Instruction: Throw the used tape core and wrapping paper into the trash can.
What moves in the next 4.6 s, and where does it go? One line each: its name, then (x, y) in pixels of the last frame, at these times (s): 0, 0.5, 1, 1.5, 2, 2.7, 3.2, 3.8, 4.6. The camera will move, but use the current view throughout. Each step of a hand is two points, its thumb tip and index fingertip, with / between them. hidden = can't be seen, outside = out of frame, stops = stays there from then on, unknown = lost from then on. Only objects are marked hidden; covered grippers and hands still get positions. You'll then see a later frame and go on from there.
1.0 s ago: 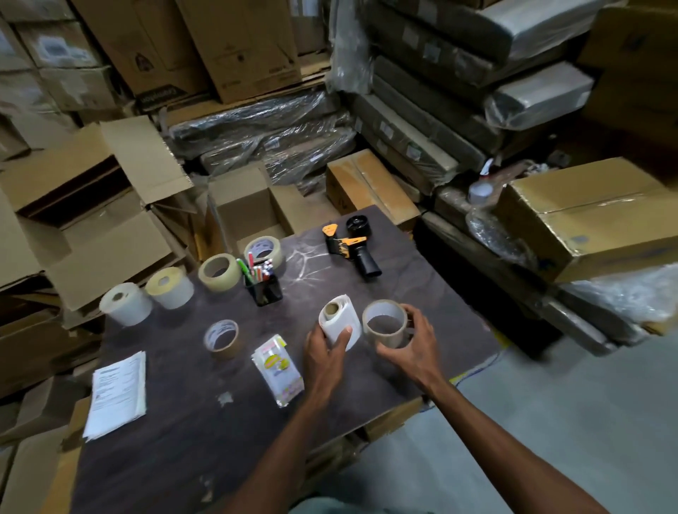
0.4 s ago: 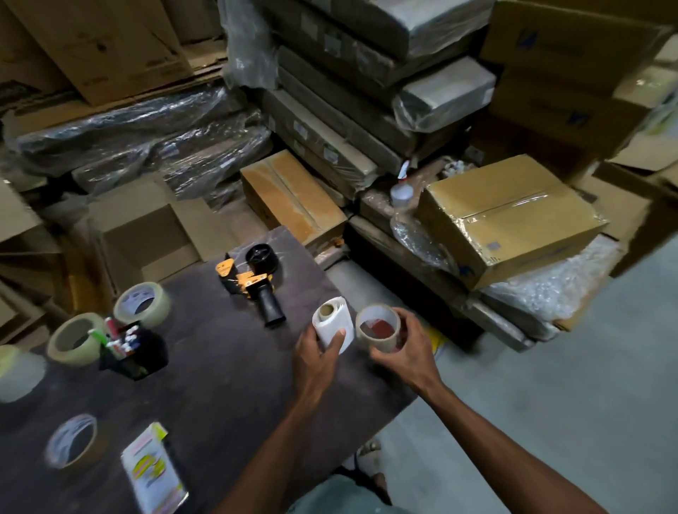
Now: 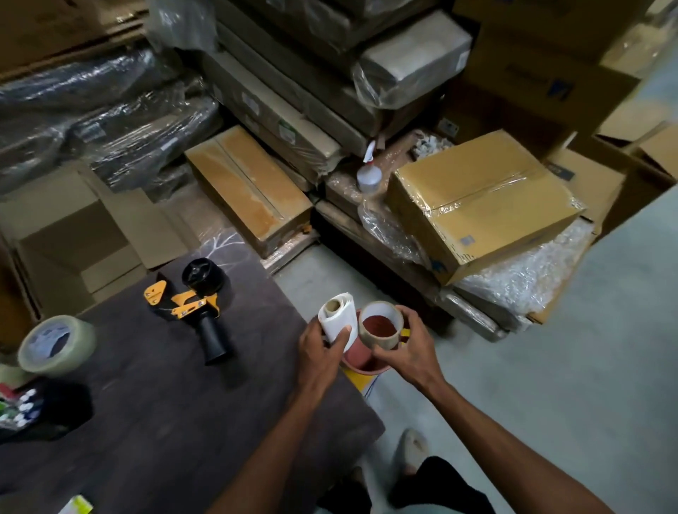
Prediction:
white paper roll: (338, 320) (353, 314) (351, 326) (359, 338) (364, 356) stops
empty cardboard tape core: (380, 324) (390, 317) (389, 331) (380, 340) (371, 343) stops
left hand: (348, 331)/(333, 320) (372, 310)/(352, 305) (368, 319)/(351, 318) (378, 333)/(362, 328) (369, 340)/(365, 336) (379, 309)/(380, 307) (350, 342)/(355, 336) outside outside
right hand: (367, 348)/(393, 310) (391, 320)/(404, 297) (388, 331)/(399, 313) (381, 341)/(390, 321) (392, 334)/(389, 325) (399, 309)/(393, 303) (380, 319)/(371, 314) (263, 473)/(255, 464) outside

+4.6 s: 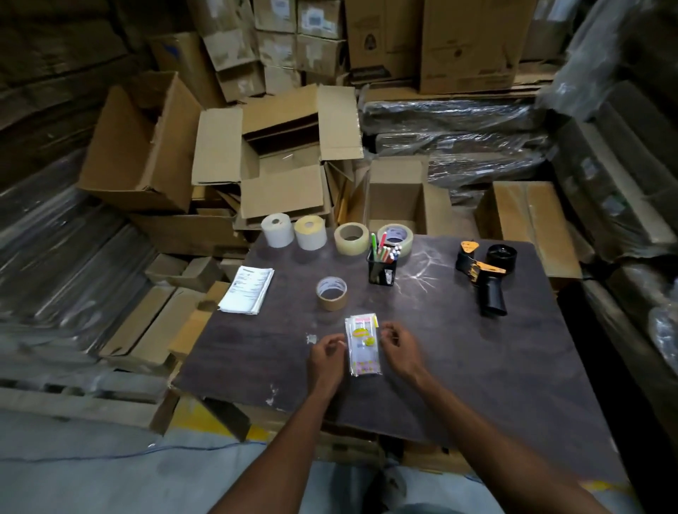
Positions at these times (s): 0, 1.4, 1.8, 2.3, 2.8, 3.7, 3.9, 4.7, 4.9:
thin brown tape roll: (332, 293) (331, 290) (337, 291) (386, 313) (486, 352) (646, 374) (677, 365) outside outside
white and yellow printed wrapper: (363, 344) (363, 335) (377, 323) (433, 349) (550, 397) outside outside outside outside
left hand: (345, 346)/(349, 340) (338, 305)/(327, 283) (342, 309)/(333, 283) (394, 335)/(387, 303) (498, 380)/(482, 339) (668, 404)/(646, 352) outside/(671, 346) outside outside/(671, 374)
right hand: (386, 339)/(379, 335) (364, 330)/(369, 321) (380, 321)/(383, 313) (442, 349)/(450, 340) (564, 399)/(567, 385) outside outside outside outside

